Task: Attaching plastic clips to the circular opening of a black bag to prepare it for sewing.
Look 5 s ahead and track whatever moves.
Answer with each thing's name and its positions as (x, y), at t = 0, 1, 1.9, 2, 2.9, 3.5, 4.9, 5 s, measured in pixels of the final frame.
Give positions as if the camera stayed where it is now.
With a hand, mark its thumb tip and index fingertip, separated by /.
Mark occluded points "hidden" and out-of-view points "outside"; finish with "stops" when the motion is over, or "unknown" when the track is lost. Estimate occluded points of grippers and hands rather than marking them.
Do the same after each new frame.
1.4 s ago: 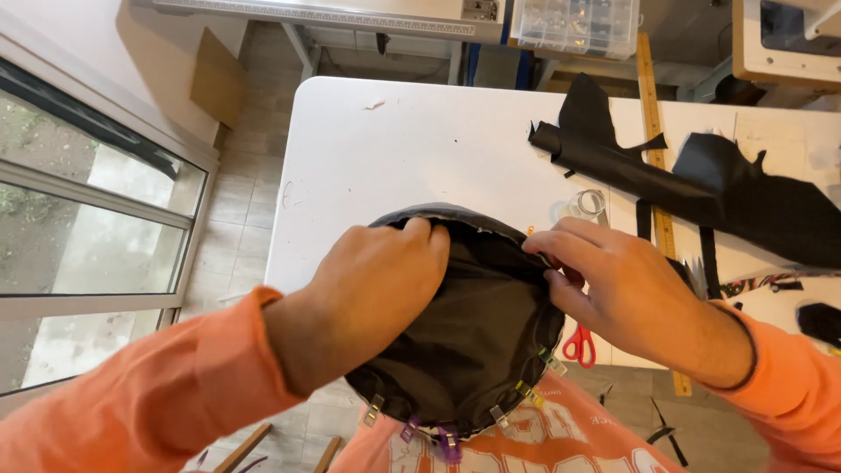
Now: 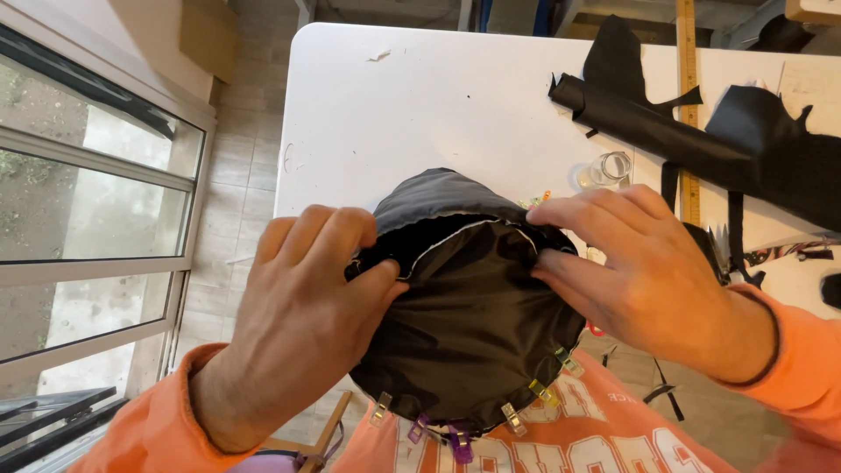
black fabric bag: (460, 309) (442, 304) (442, 305) (438, 306) (435, 300) (440, 309) (449, 296) (450, 300)
left hand: (401, 278)/(373, 284) (370, 269)/(357, 253) (369, 270)/(367, 220) (361, 267)/(363, 225) (363, 254)/(354, 228) (437, 220)/(423, 185) (482, 209)/(464, 203) (479, 210)/(464, 208)
right hand: (533, 267)/(548, 255) (477, 240)/(490, 234) (478, 210)/(512, 213) (469, 217)/(505, 211) (470, 194)/(494, 206) (541, 150)/(553, 160) (514, 215)/(541, 203) (511, 223)/(540, 210)

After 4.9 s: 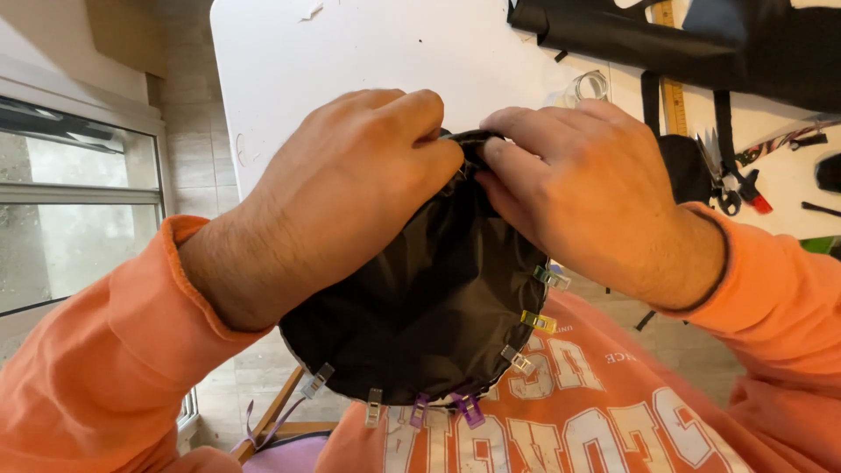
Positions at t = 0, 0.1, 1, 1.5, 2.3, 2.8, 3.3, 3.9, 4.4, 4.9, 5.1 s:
black fabric bag: (420, 282) (423, 286) (424, 269) (428, 269) (472, 250) (473, 241) (474, 234) (466, 237) (471, 236) (472, 244) (465, 240)
left hand: (438, 177)/(415, 175) (435, 179)/(415, 182) (406, 134)/(433, 124) (413, 137)/(430, 126) (398, 126)/(421, 110) (443, 224)/(454, 197) (461, 204)/(425, 190) (387, 170)/(393, 216) (442, 157)/(404, 203) (455, 164)/(453, 178) (434, 151)/(428, 186)
right hand: (477, 175)/(506, 154) (476, 183)/(507, 162) (492, 195)/(516, 186) (501, 196)/(521, 174) (551, 168)/(537, 138) (499, 201)/(512, 174) (505, 189)/(510, 172) (514, 174)/(533, 179) (510, 174)/(520, 171) (502, 184)/(514, 177) (500, 185)/(516, 166)

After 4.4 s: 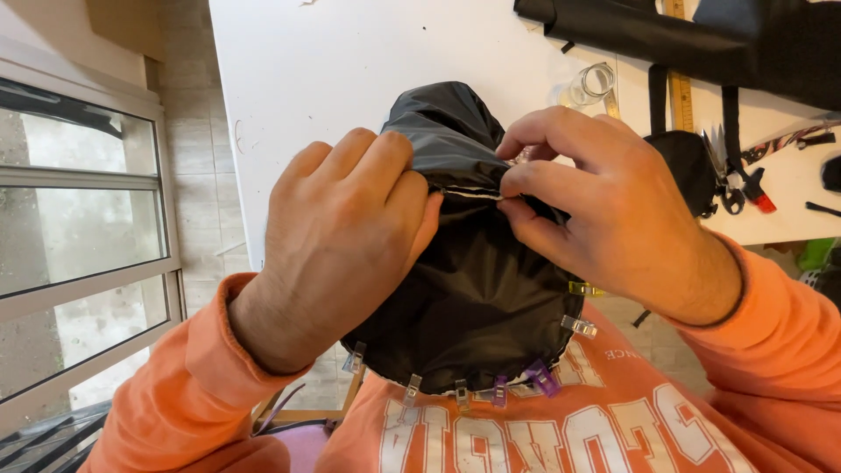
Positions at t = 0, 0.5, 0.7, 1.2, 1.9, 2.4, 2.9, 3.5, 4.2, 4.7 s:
black fabric bag: (463, 250) (463, 258) (457, 253) (459, 244) (460, 246) (467, 245) (481, 245) (505, 229) (504, 208) (472, 249)
purple plastic sewing clip: hidden hidden hidden hidden hidden hidden hidden hidden (541, 143) (505, 157)
left hand: (434, 169)/(394, 215) (447, 178)/(445, 191) (425, 164)/(419, 199) (401, 161)/(404, 214) (426, 142)/(418, 185) (450, 130)/(439, 187) (464, 129)/(450, 189) (462, 139)/(450, 180) (454, 141)/(453, 174) (488, 144)/(464, 164)
right hand: (504, 187)/(514, 185) (495, 198)/(508, 191) (494, 197)/(511, 178) (490, 176)/(521, 184) (506, 158)/(519, 153) (500, 178)/(511, 157) (511, 174)/(522, 162) (606, 66)/(605, 60) (546, 141)/(545, 141) (509, 149)/(585, 138)

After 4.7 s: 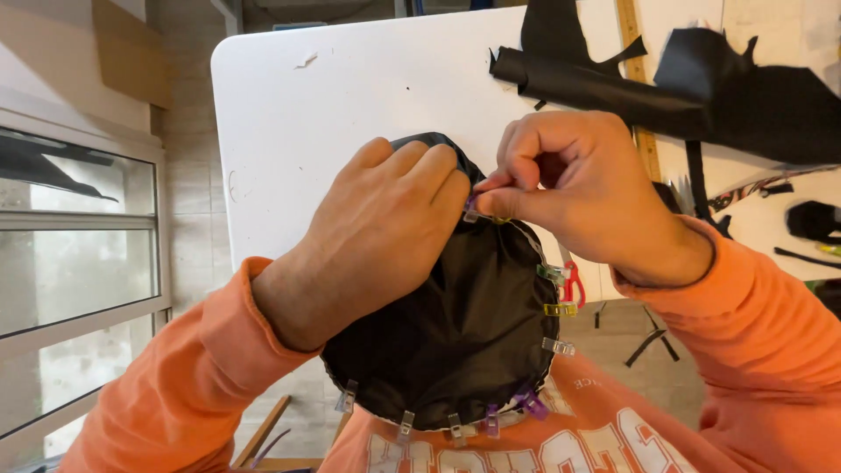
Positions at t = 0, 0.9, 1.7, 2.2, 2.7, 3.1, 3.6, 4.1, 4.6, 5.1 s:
black fabric bag: (444, 289) (416, 293) (419, 289) (413, 291) (404, 292) (373, 325) (389, 325) (373, 317) (371, 314) (383, 298)
purple plastic sewing clip: (472, 208) hidden hidden hidden hidden (483, 237) (470, 251) hidden hidden hidden
left hand: (457, 196)/(437, 212) (362, 268)/(338, 265) (342, 281)/(345, 311) (344, 309)/(326, 300) (307, 303)/(311, 297) (272, 255)/(261, 240) (373, 266)/(388, 232) (369, 219)/(353, 235) (338, 207)/(318, 231) (362, 215)/(330, 238)
right hand: (475, 201)/(538, 193) (449, 201)/(450, 206) (430, 195)/(429, 199) (402, 247)/(392, 211) (410, 212)/(412, 201) (435, 212)/(443, 200) (428, 230)/(439, 222) (396, 234)/(406, 220) (392, 208)/(416, 207) (404, 208)/(414, 192)

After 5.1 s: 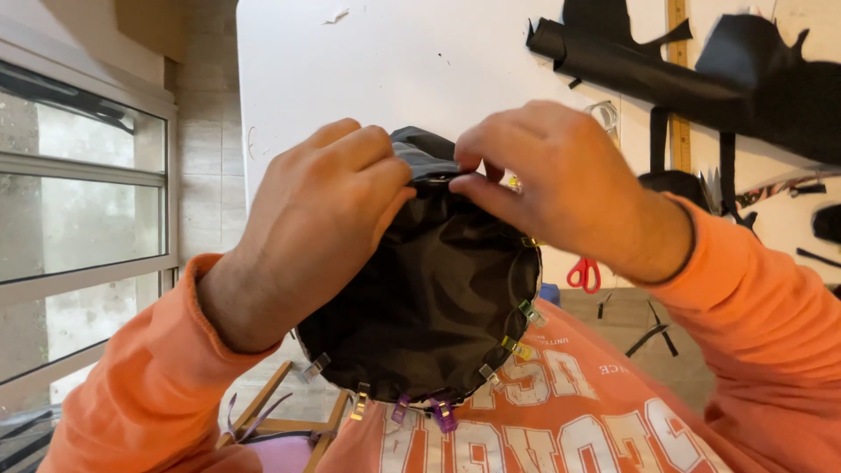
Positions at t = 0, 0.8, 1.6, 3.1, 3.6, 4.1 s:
black fabric bag: (427, 269) (446, 225) (418, 251) (388, 272) (378, 265) (342, 270)
purple plastic sewing clip: hidden (491, 202) (502, 192) hidden hidden (453, 287)
pink plastic sewing clip: hidden (538, 182) (512, 120) hidden hidden hidden
left hand: (412, 180)/(377, 202) (397, 162)/(386, 160) (410, 177)/(392, 174) (370, 209)/(350, 221) (308, 236)/(307, 219) (293, 201)/(278, 200)
right hand: (454, 177)/(469, 160) (532, 186)/(543, 186) (515, 117)/(536, 121) (367, 188)/(373, 190) (350, 220)/(352, 195) (372, 191)/(389, 183)

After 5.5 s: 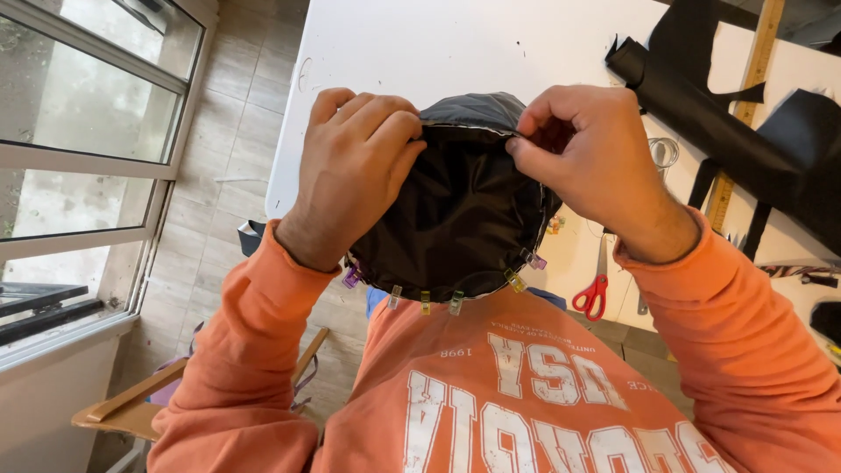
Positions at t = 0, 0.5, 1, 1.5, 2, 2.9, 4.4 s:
black fabric bag: (453, 200) (460, 199) (469, 203) (475, 207) (479, 206) (504, 207) (531, 211)
purple plastic sewing clip: (536, 261) (546, 254) (557, 268) (557, 270) (558, 267) (568, 263) (601, 258)
left hand: (421, 129)/(413, 137) (405, 136)/(408, 129) (437, 150)/(431, 137) (465, 168)/(468, 138) (454, 134)/(459, 134) (528, 147)/(508, 160) (545, 141)/(537, 153)
right hand: (513, 142)/(524, 143) (537, 148)/(531, 139) (499, 148)/(509, 129) (508, 149)/(517, 138) (524, 162)/(528, 149) (536, 170)/(533, 156) (623, 143)/(646, 162)

